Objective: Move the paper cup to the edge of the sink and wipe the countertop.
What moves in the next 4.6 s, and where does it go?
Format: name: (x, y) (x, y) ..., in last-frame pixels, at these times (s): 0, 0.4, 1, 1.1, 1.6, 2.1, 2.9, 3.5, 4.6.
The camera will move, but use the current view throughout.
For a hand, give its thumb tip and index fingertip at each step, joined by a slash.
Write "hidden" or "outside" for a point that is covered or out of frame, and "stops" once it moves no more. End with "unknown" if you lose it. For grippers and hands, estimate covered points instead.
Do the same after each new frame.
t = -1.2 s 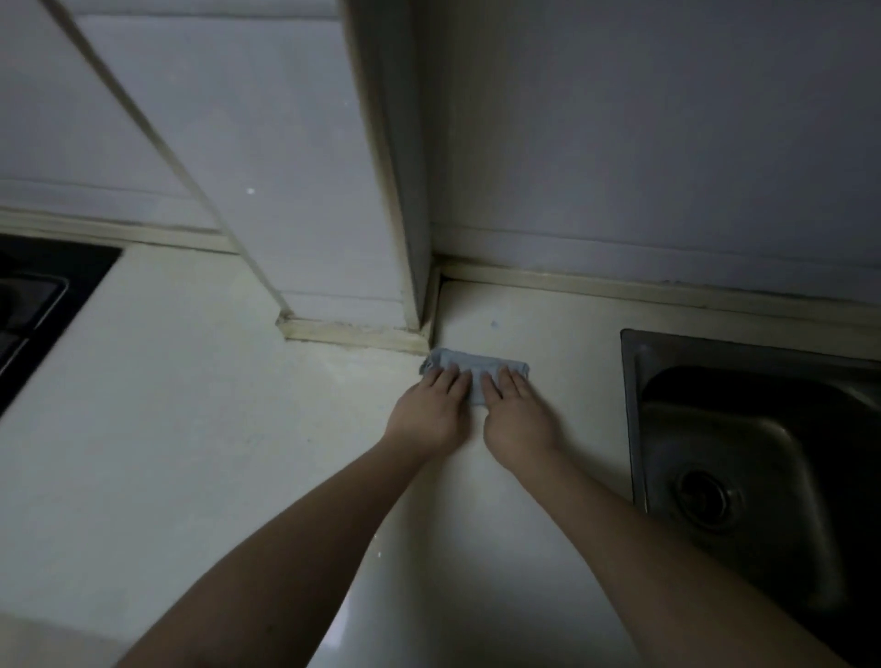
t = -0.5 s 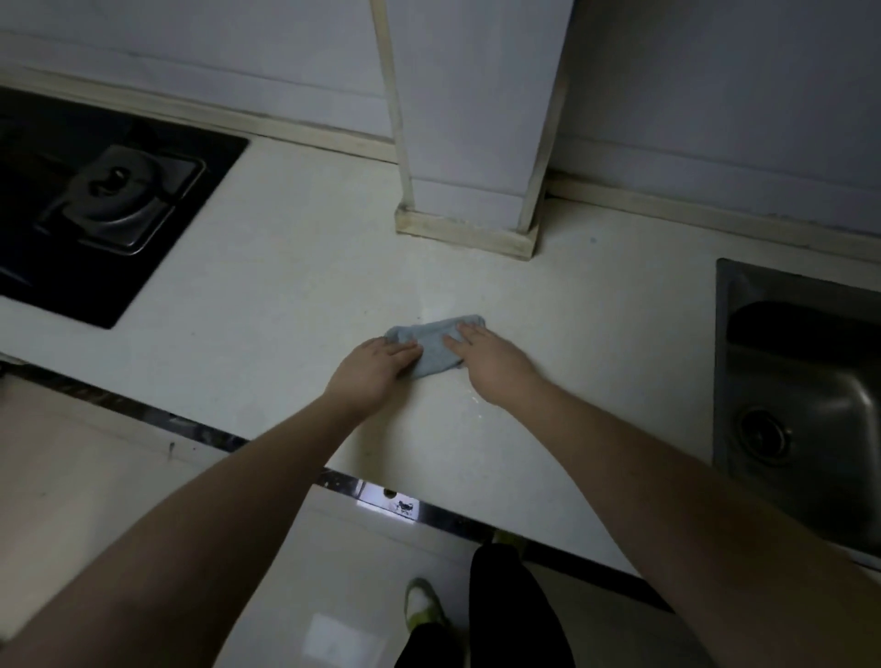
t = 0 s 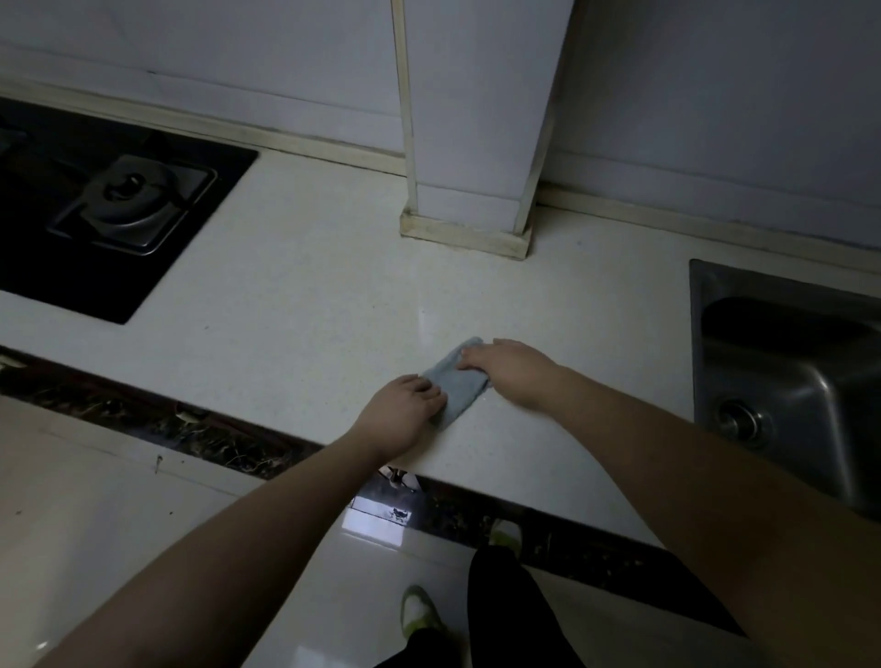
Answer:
blue-gray cleaning cloth: (454, 381) (470, 392) (554, 373) (567, 369) (580, 344) (541, 301) (481, 348) (524, 418) (680, 390)
left hand: (428, 414)/(429, 414) (455, 434)/(458, 426) (546, 435)/(553, 403) (566, 426)/(568, 403) (569, 376)/(564, 375) (514, 307)/(518, 301) (466, 388)/(470, 383) (513, 469)/(513, 460) (710, 438)/(691, 408)
right hand: (469, 379)/(458, 360) (480, 391)/(472, 361) (568, 379)/(541, 354) (576, 373)/(550, 345) (591, 351)/(581, 326) (558, 327)/(554, 284) (486, 336)/(479, 329) (538, 404)/(519, 381) (694, 382)/(666, 370)

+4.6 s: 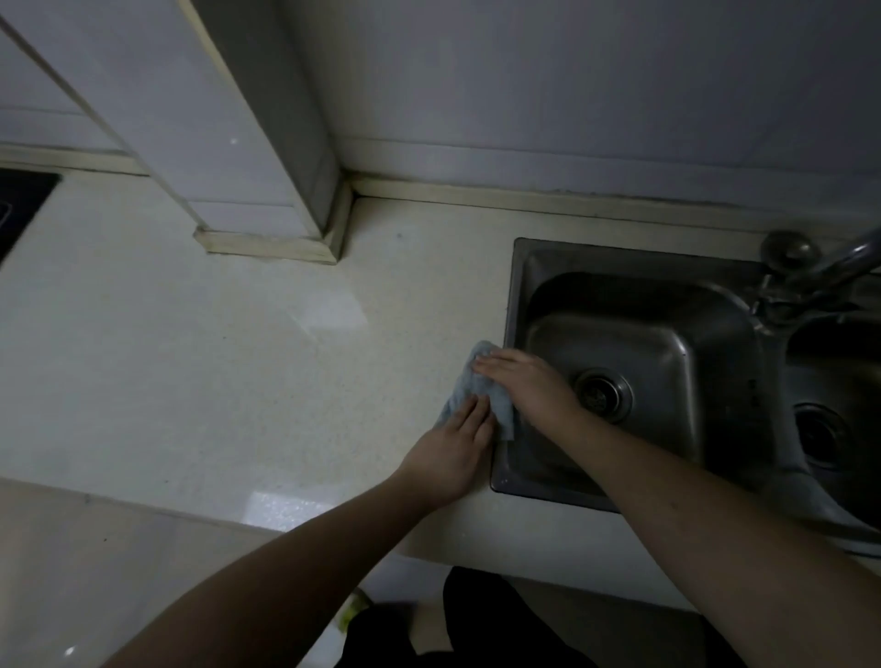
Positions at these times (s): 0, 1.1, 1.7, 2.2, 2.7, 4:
blue-gray cleaning cloth: (479, 391) (493, 386) (254, 406) (303, 361) (470, 382) (398, 330)
left hand: (490, 445)/(491, 409) (485, 452)/(491, 421) (257, 455)/(260, 428) (289, 401)/(301, 379) (450, 404)/(469, 366) (363, 323)/(373, 327)
right hand: (499, 379)/(475, 369) (517, 382)/(493, 363) (270, 444)/(243, 395) (301, 364)/(287, 320) (469, 376)/(471, 353) (418, 342)/(427, 323)

